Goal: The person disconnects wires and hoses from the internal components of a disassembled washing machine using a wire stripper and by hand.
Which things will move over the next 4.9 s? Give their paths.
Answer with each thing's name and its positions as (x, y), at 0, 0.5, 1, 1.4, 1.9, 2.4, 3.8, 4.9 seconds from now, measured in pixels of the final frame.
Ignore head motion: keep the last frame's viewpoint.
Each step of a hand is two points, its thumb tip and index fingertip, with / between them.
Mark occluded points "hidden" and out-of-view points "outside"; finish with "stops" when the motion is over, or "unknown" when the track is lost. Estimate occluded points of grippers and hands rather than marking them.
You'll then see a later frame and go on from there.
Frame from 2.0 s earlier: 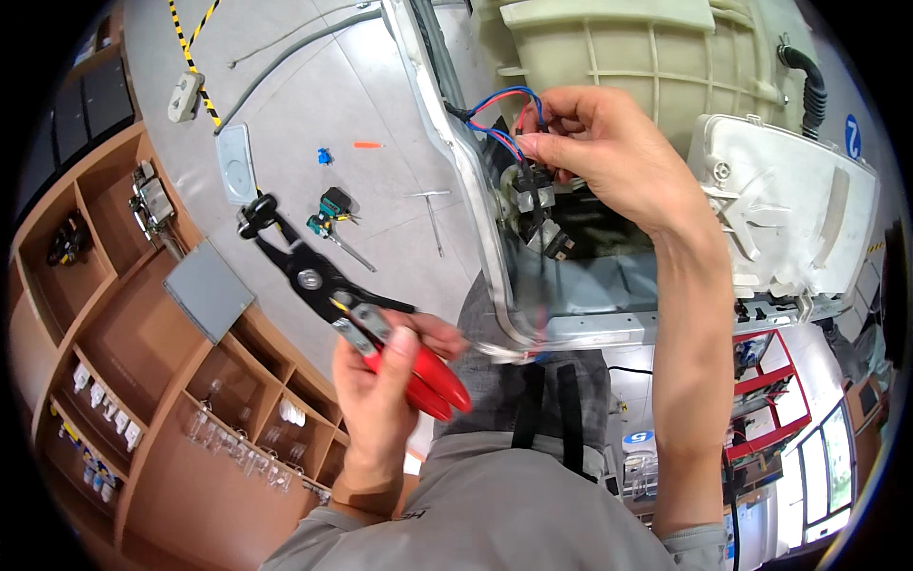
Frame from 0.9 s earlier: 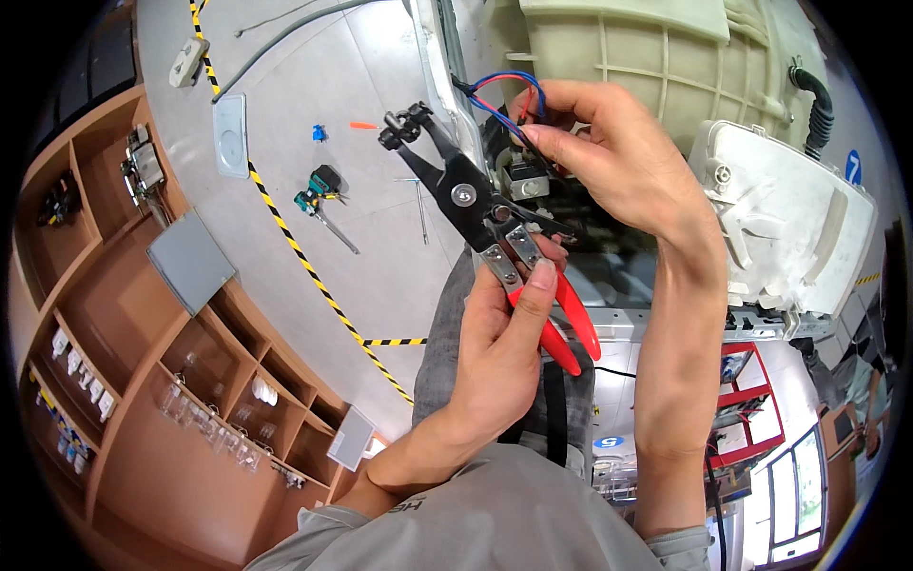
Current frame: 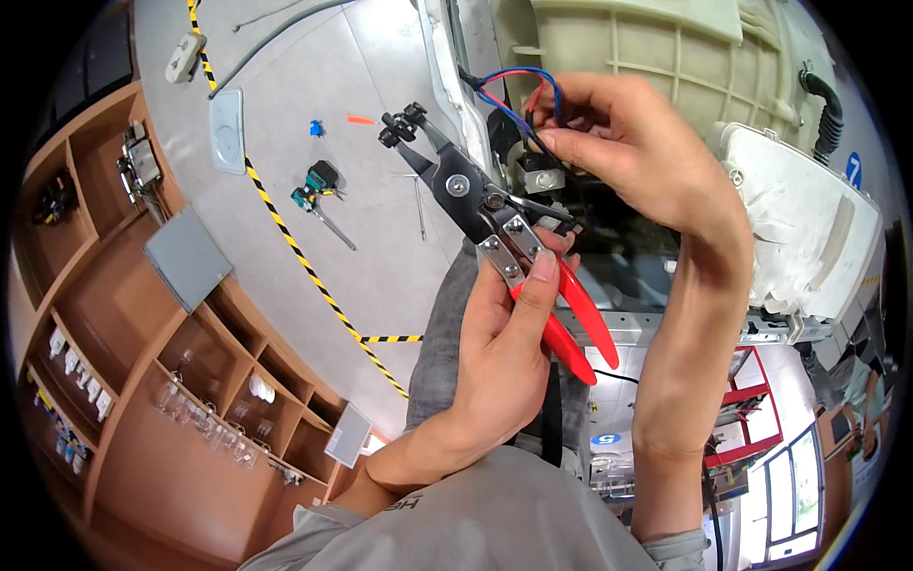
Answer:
red-handled hose clamp pliers: (496, 221) (498, 225) (498, 223) (498, 223) (499, 222) (498, 222) (498, 223) outside
red and blue wire harness: (531, 130) (549, 115) (551, 116) (551, 109) (550, 106) (550, 106) (553, 107) (558, 140)
left hand: (540, 261)/(553, 234) (540, 265)/(551, 237) (544, 267)/(553, 239) (547, 267)/(555, 236) (550, 266)/(556, 237) (550, 265)/(555, 235) (543, 263)/(552, 235) outside
right hand: (544, 138)/(539, 122) (555, 100)/(552, 100) (546, 104)/(546, 106) (545, 94)/(545, 97) (542, 94)/(543, 100) (545, 90)/(547, 103) (566, 90)/(562, 103) (641, 495)/(638, 494)

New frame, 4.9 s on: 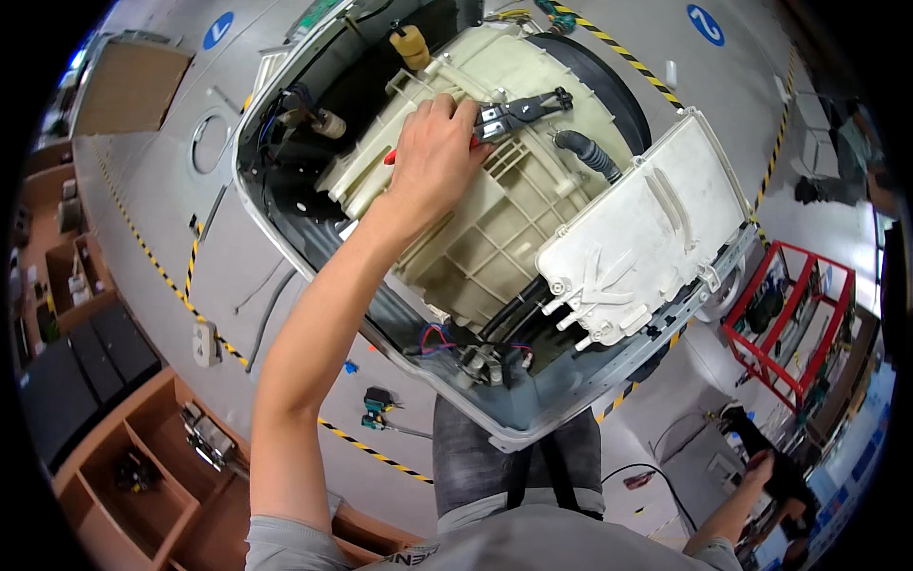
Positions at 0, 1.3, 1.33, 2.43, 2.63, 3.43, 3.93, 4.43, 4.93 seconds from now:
red-handled hose clamp pliers: (482, 126) (411, 188) (411, 188) hidden hidden hidden hidden hidden hidden
red and blue wire harness: (468, 344) (510, 339) (510, 342) (514, 332) (509, 328) (499, 323) (499, 320) (484, 307) (482, 313)
water inlet solenoid valve: (485, 365) (509, 371) (509, 371) (493, 371) stops
left hand: (484, 144)/(472, 113) (492, 384)/(501, 358) (491, 383)/(500, 358) (481, 384)/(482, 366) stops
right hand: (772, 451)/(769, 453) (535, 347)/(541, 344) (535, 346)/(542, 342) (538, 360)/(534, 361) (529, 359)/(527, 361) (523, 356)/(519, 353) (519, 360)/(519, 350) (516, 360)/(515, 354) (515, 354)/(513, 360)

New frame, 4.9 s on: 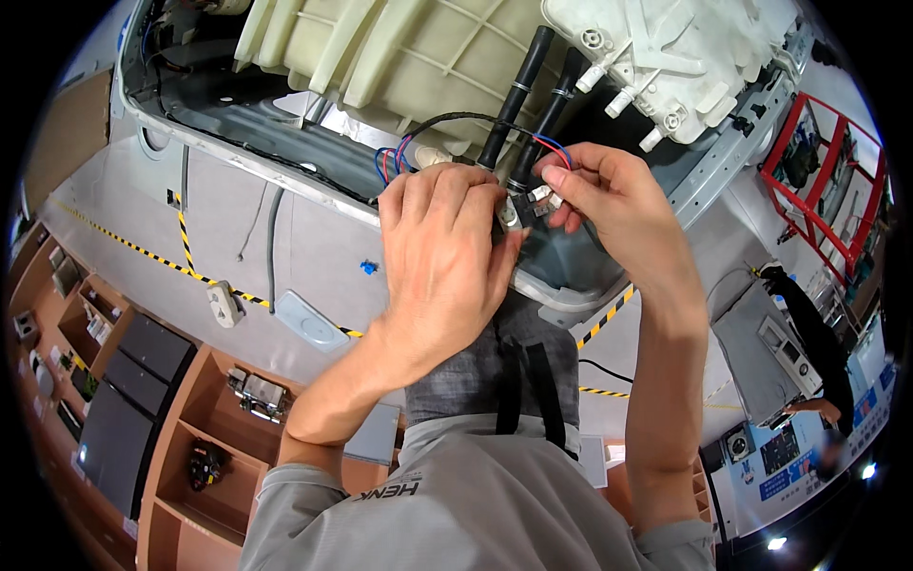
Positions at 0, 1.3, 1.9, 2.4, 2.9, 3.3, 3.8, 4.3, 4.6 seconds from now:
right hand: (547, 170)/(546, 184) (543, 176)/(543, 199) (532, 185)/(536, 205) (557, 193)/(560, 199) (562, 186)/(552, 199) (566, 189)/(552, 204) (564, 191)/(550, 206) (555, 198)/(543, 217) (552, 191)/(542, 212)

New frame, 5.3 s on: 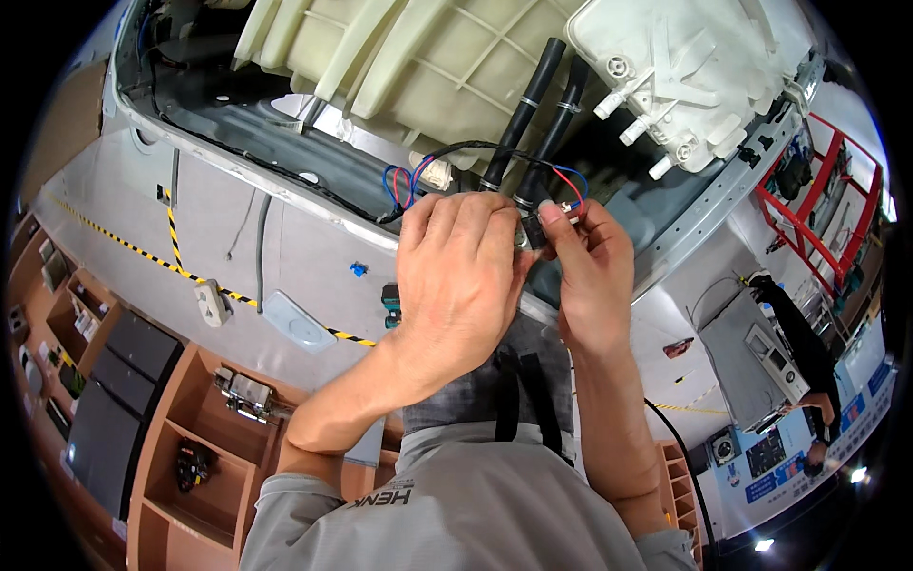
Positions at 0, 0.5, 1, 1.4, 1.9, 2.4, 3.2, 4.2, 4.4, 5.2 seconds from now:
red and blue wire harness: (492, 146) (491, 151) (452, 150) (444, 154) (473, 160) (502, 164) (505, 169) (521, 177) stops
water inlet solenoid valve: (526, 231) (524, 234) (475, 219) (475, 219) (486, 218) (487, 221) (483, 220) (551, 246) stops
black rubber hose with clamp: (524, 111) (524, 111) (524, 111) (524, 111) (524, 111) (524, 111) (524, 111) (515, 170) (511, 161) (523, 101)
white plastic detergent dispenser housing: (682, 71) (682, 71) (682, 71) (682, 71) (682, 71) (682, 71) (682, 71) (682, 71) (682, 71) (692, 50)
left hand: (521, 256)/(516, 215) (522, 260)/(515, 216) (461, 292)/(427, 267) (404, 260)/(357, 238) (424, 198)/(435, 177) (447, 198)/(443, 189) (447, 229)/(440, 206) (571, 120)/(545, 107) (551, 122)/(538, 99) (536, 111)/(525, 92)
right hand: (551, 206)/(543, 216) (579, 206)/(568, 204) (477, 190)/(486, 176) (468, 163)/(485, 160) (489, 238)/(493, 197) (491, 241)/(503, 201) (496, 251)/(498, 207) (573, 222)/(595, 183) (554, 218)/(575, 180) (663, 153)/(691, 120)

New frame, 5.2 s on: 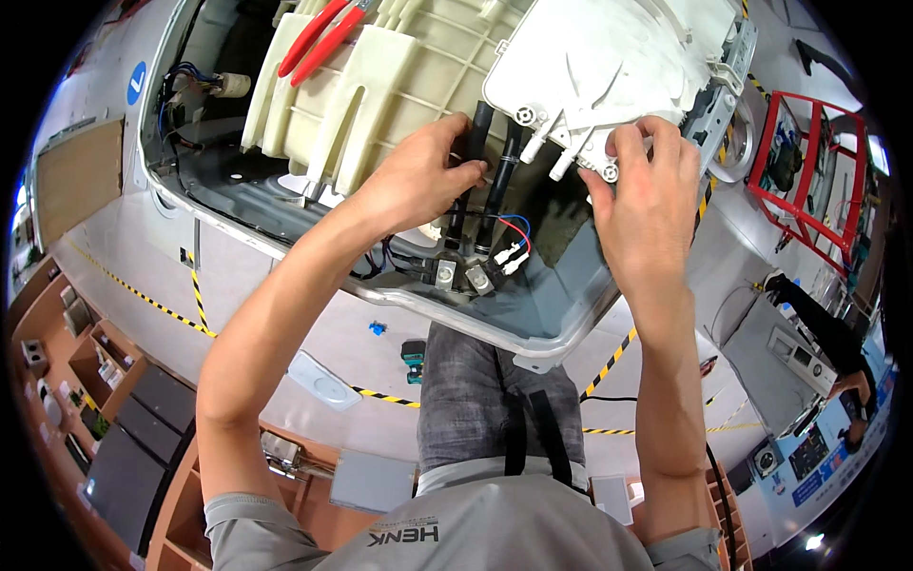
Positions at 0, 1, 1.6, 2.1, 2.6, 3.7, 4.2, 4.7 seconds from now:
black rubber hose with clamp: (471, 160) (526, 180) (523, 182) (533, 167) (557, 165) (550, 183) (558, 173) (556, 167)
white plastic detergent dispenser housing: (606, 71) (627, 48) (625, 52) (622, 59) (632, 34) (626, 54) (621, 46) (615, 45)
left hand: (485, 166)/(477, 151) (524, 219)/(560, 196) (532, 209)/(558, 200) (565, 173)/(573, 174) (576, 166)/(581, 177) (565, 187)/(556, 183) (574, 181)/(553, 191) (569, 175)/(545, 192)
right hand: (604, 178)/(619, 139) (645, 158)/(677, 143) (648, 155)/(678, 145) (637, 160)/(667, 147) (662, 131)/(678, 100) (614, 116)/(521, 55) (604, 116)/(510, 61) (599, 113)/(506, 67)

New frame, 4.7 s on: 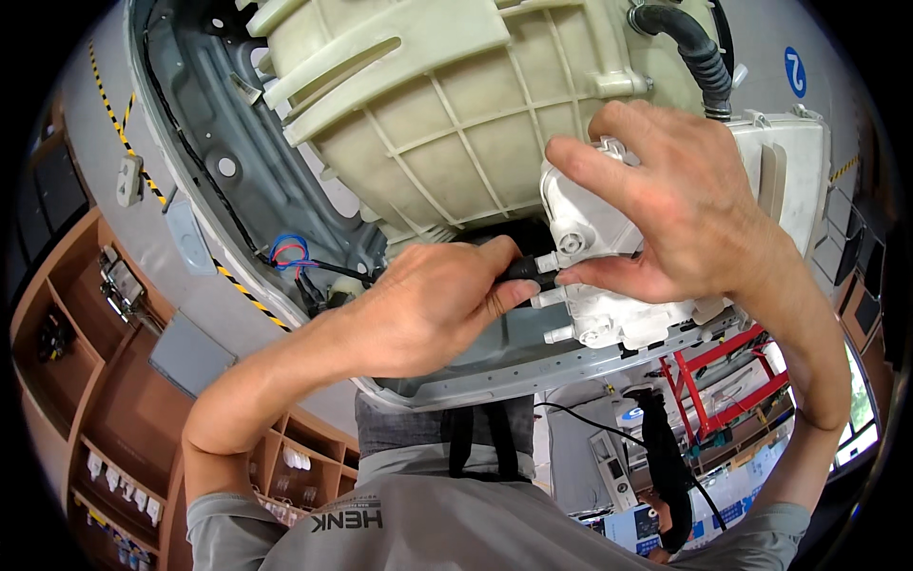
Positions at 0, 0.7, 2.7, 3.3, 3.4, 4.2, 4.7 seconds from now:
black rubber hose with clamp: (519, 268) (514, 266) (464, 282) stops
white plastic detergent dispenser housing: (678, 228) (671, 225) (673, 242) (675, 247) (672, 246) (674, 242) (674, 235)
left hand: (525, 294)/(491, 280) (527, 295)/(492, 266) (497, 344)/(494, 309) (498, 337)/(500, 305) (496, 338)/(496, 306) (524, 342)/(521, 306) (528, 338)/(523, 305)
right hand: (601, 265)/(569, 159) (597, 262)/(565, 162) (592, 262)/(578, 148) (599, 263)/(583, 155) (601, 262)/(581, 150) (612, 286)/(604, 150) (600, 265)/(602, 158)

